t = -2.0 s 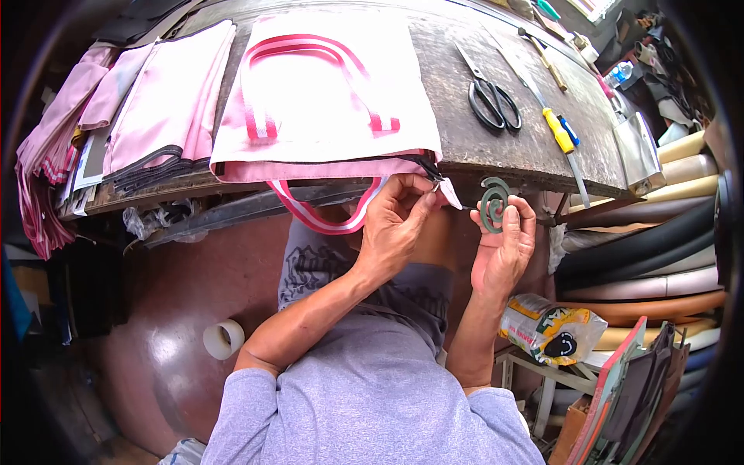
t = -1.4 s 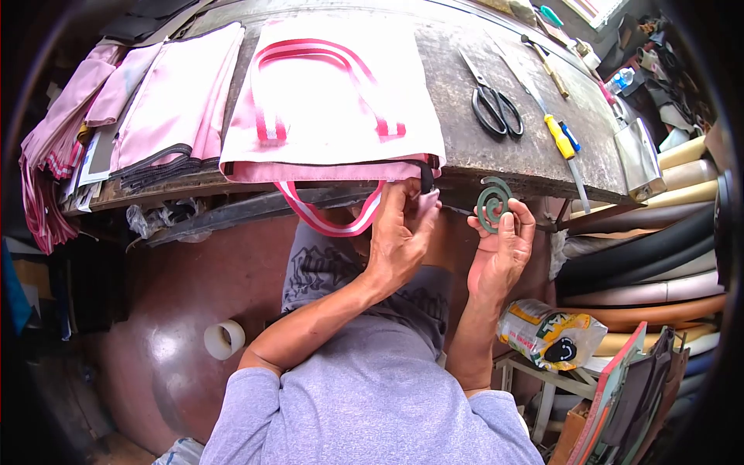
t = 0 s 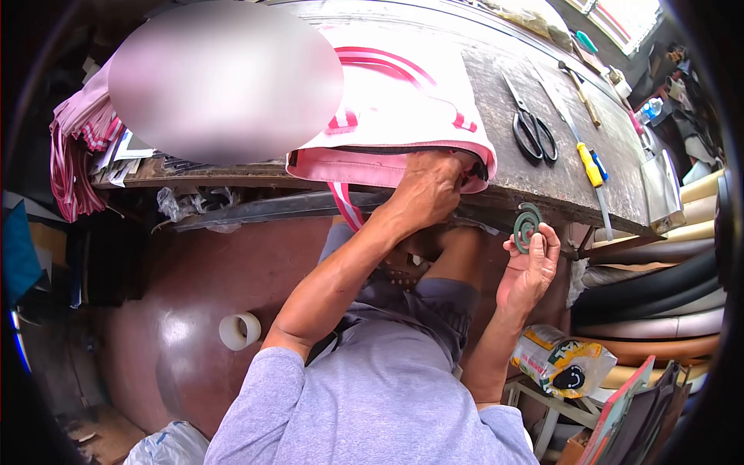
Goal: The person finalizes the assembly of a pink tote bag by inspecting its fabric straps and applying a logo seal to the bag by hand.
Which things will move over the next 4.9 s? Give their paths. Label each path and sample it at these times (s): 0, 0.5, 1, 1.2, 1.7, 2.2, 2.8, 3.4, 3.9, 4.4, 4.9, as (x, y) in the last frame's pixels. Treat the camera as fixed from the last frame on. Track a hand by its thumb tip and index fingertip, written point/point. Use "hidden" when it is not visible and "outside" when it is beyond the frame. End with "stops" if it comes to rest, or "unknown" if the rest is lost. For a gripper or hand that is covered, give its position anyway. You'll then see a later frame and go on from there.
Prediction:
green spiral mosquito coil: (527, 228) (535, 228) (551, 219) (542, 217) (521, 156) (424, 104) (429, 111) (397, 155) (395, 156) (396, 156) (402, 163)
left hand: (463, 174)/(466, 169) (449, 152)/(446, 136) (489, 180)/(464, 154) (476, 175)/(465, 157) (444, 178)/(450, 164) (360, 172)/(371, 159) (357, 150)/(354, 145) (357, 151)/(354, 149) (358, 152)/(354, 149) (357, 150)/(354, 146) (309, 223)/(296, 232)
right hand: (539, 237)/(543, 224) (547, 237)/(551, 226) (562, 230)/(568, 216) (555, 228)/(561, 213) (541, 166)/(549, 141) (443, 105)/(442, 91) (449, 112)/(447, 98) (406, 150)/(405, 139) (403, 152)/(402, 142) (404, 153)/(402, 142) (413, 158)/(408, 148)

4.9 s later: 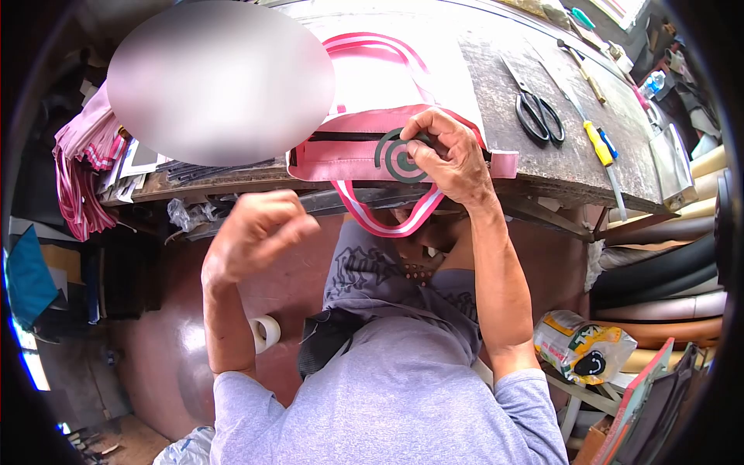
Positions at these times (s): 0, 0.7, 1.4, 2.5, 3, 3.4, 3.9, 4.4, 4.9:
pink tote bag with striped handles: (384, 95) (389, 96) (389, 95) (382, 93) (382, 93) (386, 91) (393, 100) (419, 96) (428, 108)
green spiral mosquito coil: (402, 156) (405, 155) (405, 153) (544, 125) (555, 122) stops
left hand: (310, 224)/(299, 234) (327, 167)/(334, 153) (312, 146)/(314, 165) (446, 240)/(475, 202) (336, 233)/(336, 223) (307, 160)/(302, 116) (291, 176)/(302, 149) (483, 157)/(516, 135) (467, 178)/(494, 141)
right hand: (413, 149)/(407, 139) (414, 148)/(410, 140) (415, 144)/(410, 135) (559, 126)/(553, 110) (567, 124)/(567, 114) stops

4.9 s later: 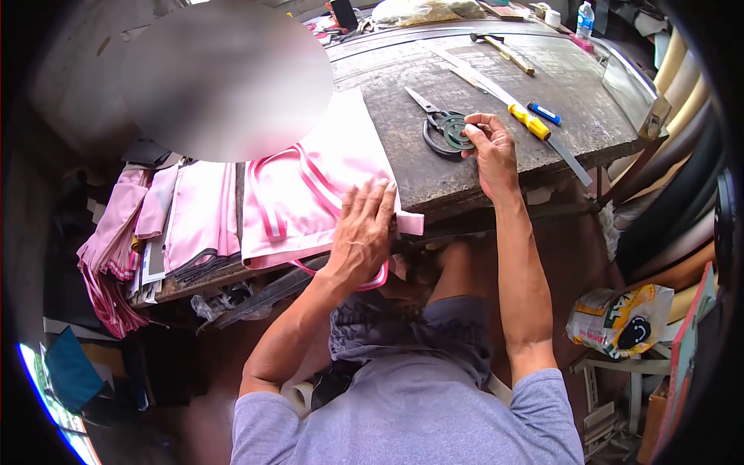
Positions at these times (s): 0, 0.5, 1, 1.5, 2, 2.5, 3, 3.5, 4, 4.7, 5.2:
pink tote bag with striped handles: (321, 184) (303, 179) (324, 206) (323, 221) (329, 203) (159, 183) (306, 166) (311, 181) (311, 200) (299, 183) (292, 188)
green spiral mosquito coil: (457, 131) (456, 131) (456, 132) (458, 132) (460, 130) (459, 127) (458, 128) (472, 138) (537, 173) (456, 167) (366, 171)
left hand: (385, 223)/(391, 183) (367, 216)/(371, 185) (286, 183)/(298, 149) (319, 155)/(309, 139) (392, 129)/(378, 125) unknown
right hand: (466, 127)/(465, 119) (466, 126)/(466, 118) (468, 126)/(467, 118) (468, 126)/(466, 119) (472, 126)/(470, 120) (473, 123)/(472, 117) (474, 126)/(473, 120) (483, 134)/(482, 123) (542, 167)/(537, 151) (466, 160)/(456, 140) (372, 162)/(371, 145)

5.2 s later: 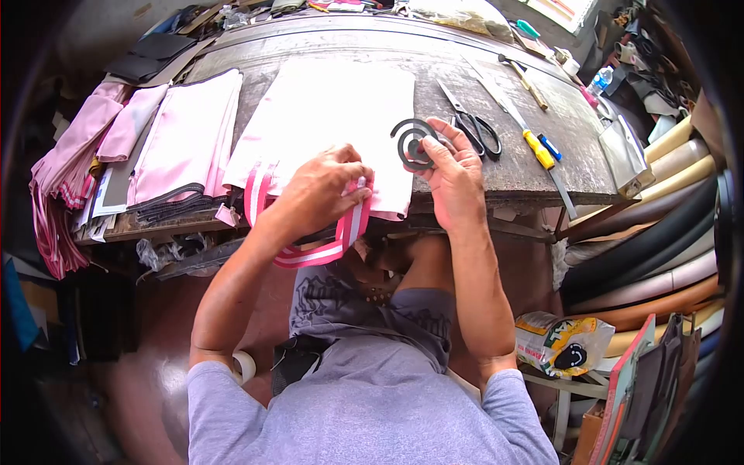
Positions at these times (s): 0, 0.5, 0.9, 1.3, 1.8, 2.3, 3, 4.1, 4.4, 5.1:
pink tote bag with striped handles: (330, 137) (326, 137) (326, 138) (327, 139) (328, 138) (334, 138) (333, 136) (307, 139) stops
green spiral mosquito coil: (415, 145) (380, 170) (370, 178) (369, 178) (414, 158) (410, 168) (390, 183) (399, 159) (303, 153) (291, 168)
left hand: (362, 186)/(364, 172) (335, 184)/(335, 180) (337, 189)/(337, 184) (338, 187)/(337, 183) (366, 202)/(357, 194) (356, 185)/(359, 180) (350, 199)/(356, 195) (327, 260)/(320, 231) (269, 182)/(259, 168) (262, 183)/(257, 178)
right hand: (427, 139)/(427, 123) (389, 166)/(387, 146) (377, 172)/(373, 152) (375, 172)/(372, 152) (424, 152)/(425, 135) (420, 162)/(422, 143) (398, 178)/(397, 157) (408, 152)/(409, 131) (314, 142)/(319, 124) (297, 161)/(300, 145)

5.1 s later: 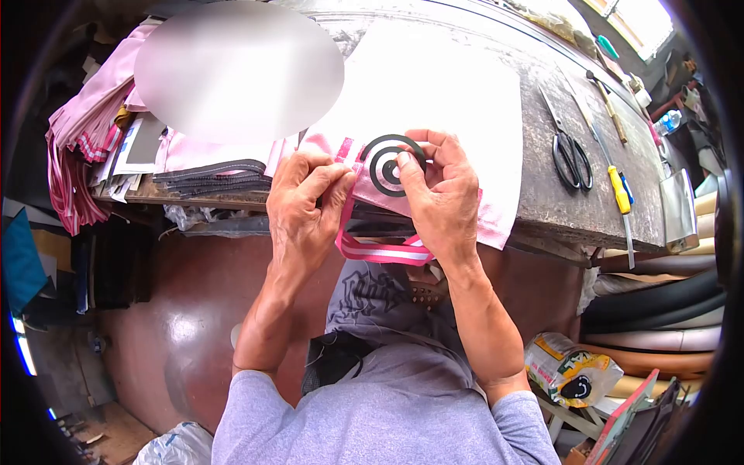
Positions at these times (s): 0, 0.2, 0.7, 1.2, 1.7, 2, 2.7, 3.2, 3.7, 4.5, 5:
pink tote bag with striped handles: (423, 126) (421, 125) (422, 122) (420, 123) (419, 118) (417, 116) (417, 115) (421, 127) (474, 146) (447, 135) (466, 131)
green spiral mosquito coil: (393, 165) (391, 166) (395, 164) (402, 158) (385, 148) (376, 147) (371, 150) (584, 165) (612, 223) stops
left hand: (351, 177)/(344, 169) (351, 178)/(344, 170) (311, 177)/(315, 193) (356, 200)/(334, 155) (333, 207)/(320, 165) (337, 197)/(321, 163) (342, 209)/(320, 172) (301, 241)/(292, 211) (350, 318)/(329, 243) (371, 148)/(360, 88) (391, 190)/(413, 157)
right hand: (404, 157)/(409, 137) (401, 159)/(406, 139) (406, 156)/(412, 136) (413, 150)/(417, 131) (397, 138)/(400, 120) (385, 137)/(386, 124) (383, 139)/(382, 127) (594, 163)/(597, 149) (616, 210)/(612, 200) (505, 256)/(521, 216) (568, 198)/(567, 177)

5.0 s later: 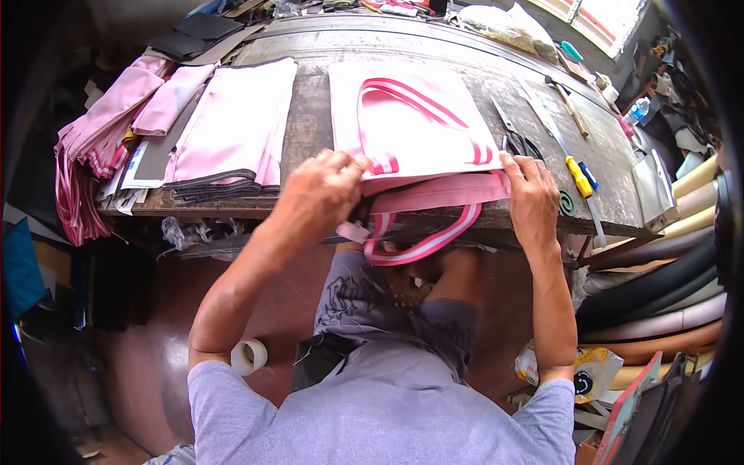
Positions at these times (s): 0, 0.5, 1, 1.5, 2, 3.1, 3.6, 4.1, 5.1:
left hand: (351, 186)/(365, 159) (349, 176)/(350, 165) (367, 148)/(366, 135) (363, 152)/(356, 150) (364, 153)/(357, 155) (353, 157)/(352, 158) (331, 164)/(331, 163) (339, 229)/(335, 211) (315, 202)/(309, 188)
right hand: (508, 181)/(504, 162) (495, 179)/(499, 169) (503, 165)/(505, 153) (423, 194)/(424, 185) (406, 190)/(408, 186) (413, 256)/(410, 242) (343, 225)/(352, 208) (351, 234)/(349, 203) (507, 201)/(512, 205)

